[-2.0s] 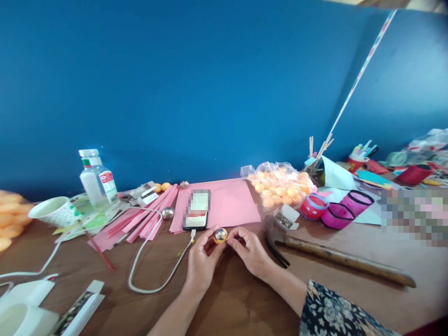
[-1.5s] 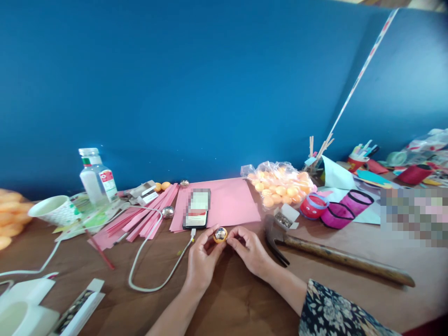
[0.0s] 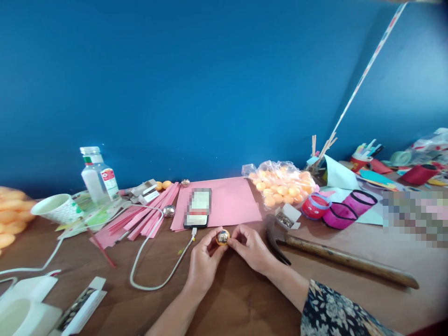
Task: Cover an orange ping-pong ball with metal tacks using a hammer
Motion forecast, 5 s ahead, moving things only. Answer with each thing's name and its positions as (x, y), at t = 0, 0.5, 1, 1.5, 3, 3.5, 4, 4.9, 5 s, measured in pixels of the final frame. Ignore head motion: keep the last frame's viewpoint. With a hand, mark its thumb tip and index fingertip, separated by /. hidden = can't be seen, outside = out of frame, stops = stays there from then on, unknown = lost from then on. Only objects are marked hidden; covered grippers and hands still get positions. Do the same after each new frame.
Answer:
orange ping-pong ball partly covered with metal tacks: (223, 237) (224, 235) (224, 236) (224, 235) (218, 234) (214, 232) (215, 232) (218, 231) (219, 232)
left hand: (226, 245)/(223, 229) (227, 240)/(224, 226) (221, 236)/(223, 226) (225, 239)/(225, 226) (217, 232)/(215, 223) (211, 231)/(211, 222) (211, 231)/(212, 223) (213, 233)/(212, 220) (215, 234)/(213, 220)
right hand: (229, 239)/(233, 242) (230, 237)/(232, 236) (231, 236)/(229, 233) (230, 237)/(227, 231) unknown

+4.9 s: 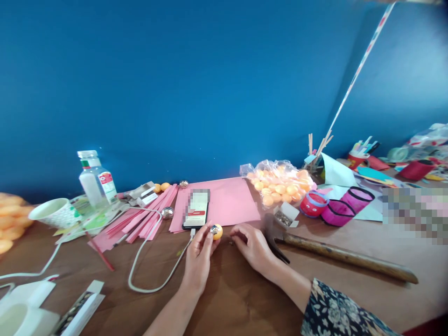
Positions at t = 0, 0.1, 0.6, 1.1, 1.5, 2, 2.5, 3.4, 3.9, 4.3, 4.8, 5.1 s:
left hand: (211, 233)/(210, 220) (213, 234)/(211, 220) (224, 239)/(219, 222) (225, 240)/(220, 223) (225, 241)/(219, 223) (224, 240)/(219, 223) (224, 240)/(219, 223) (224, 240)/(219, 223) (224, 240)/(219, 224) (224, 240)/(219, 225) stops
right hand: (236, 237)/(232, 238) (236, 235)/(232, 236) (230, 236)/(230, 238) (230, 236)/(230, 240) (229, 237)/(230, 241) stops

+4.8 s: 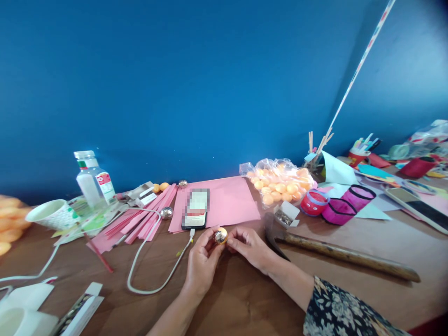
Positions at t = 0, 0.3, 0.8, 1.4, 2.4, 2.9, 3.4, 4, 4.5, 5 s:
right hand: (227, 239)/(230, 244) (226, 239)/(231, 243) (228, 237)/(230, 234) (227, 241)/(224, 232) (228, 239)/(224, 230) (228, 238)/(223, 233) (229, 237)/(222, 229) stops

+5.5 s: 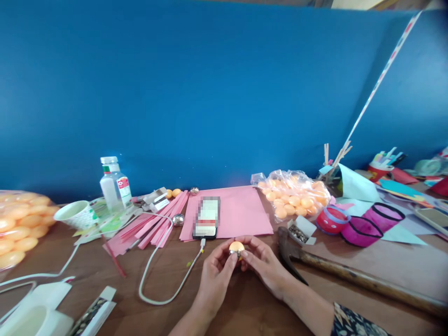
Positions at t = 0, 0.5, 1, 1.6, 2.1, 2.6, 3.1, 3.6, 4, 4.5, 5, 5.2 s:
orange ping-pong ball partly covered with metal tacks: (237, 249) (237, 250) (236, 249) (237, 249) (233, 246) (227, 244) (227, 244) (232, 247) stops
left hand: (236, 254)/(237, 240) (236, 252)/(238, 240) (236, 254)/(236, 239) (235, 253)/(235, 237) (234, 251)/(228, 233) (229, 249)/(222, 234) (232, 251)/(224, 234) (237, 255)/(230, 235) stops
right hand: (242, 252)/(238, 243) (242, 253)/(237, 243) (244, 247)/(237, 240) (244, 246)/(239, 242) (256, 235)/(251, 230) (245, 261)/(245, 261) (248, 259)/(247, 263) (242, 251)/(243, 255) (242, 250)/(243, 255) stops

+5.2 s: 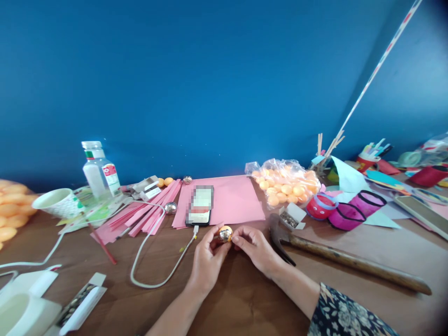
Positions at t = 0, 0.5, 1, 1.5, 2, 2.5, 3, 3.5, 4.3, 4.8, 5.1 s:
right hand: (234, 236)/(234, 243) (232, 237)/(234, 243) (232, 238)/(235, 244) (233, 239)/(235, 244) (234, 235)/(237, 237) (233, 239)/(233, 234) (231, 240)/(227, 230) (233, 235)/(229, 235) (233, 236)/(228, 234) stops

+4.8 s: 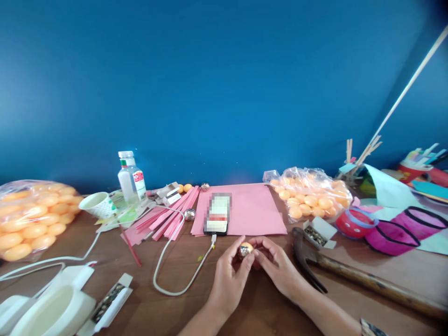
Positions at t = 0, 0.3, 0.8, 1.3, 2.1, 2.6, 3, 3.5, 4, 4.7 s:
left hand: (251, 255)/(245, 235) (253, 259)/(245, 235) (254, 261)/(246, 234) (252, 257)/(246, 239) (257, 259)/(250, 240) (258, 260)/(249, 240) (258, 260)/(249, 240) (258, 262)/(250, 240) (256, 259)/(247, 238) (250, 255)/(243, 235)
right hand: (255, 249)/(248, 244) (255, 249)/(248, 243) (256, 247)/(248, 242) (255, 249)/(248, 245) (257, 251)/(251, 246) (331, 232)/(328, 238) (328, 238)/(328, 244) (328, 233)/(325, 238) (272, 263)/(272, 267) (257, 255)/(255, 255)

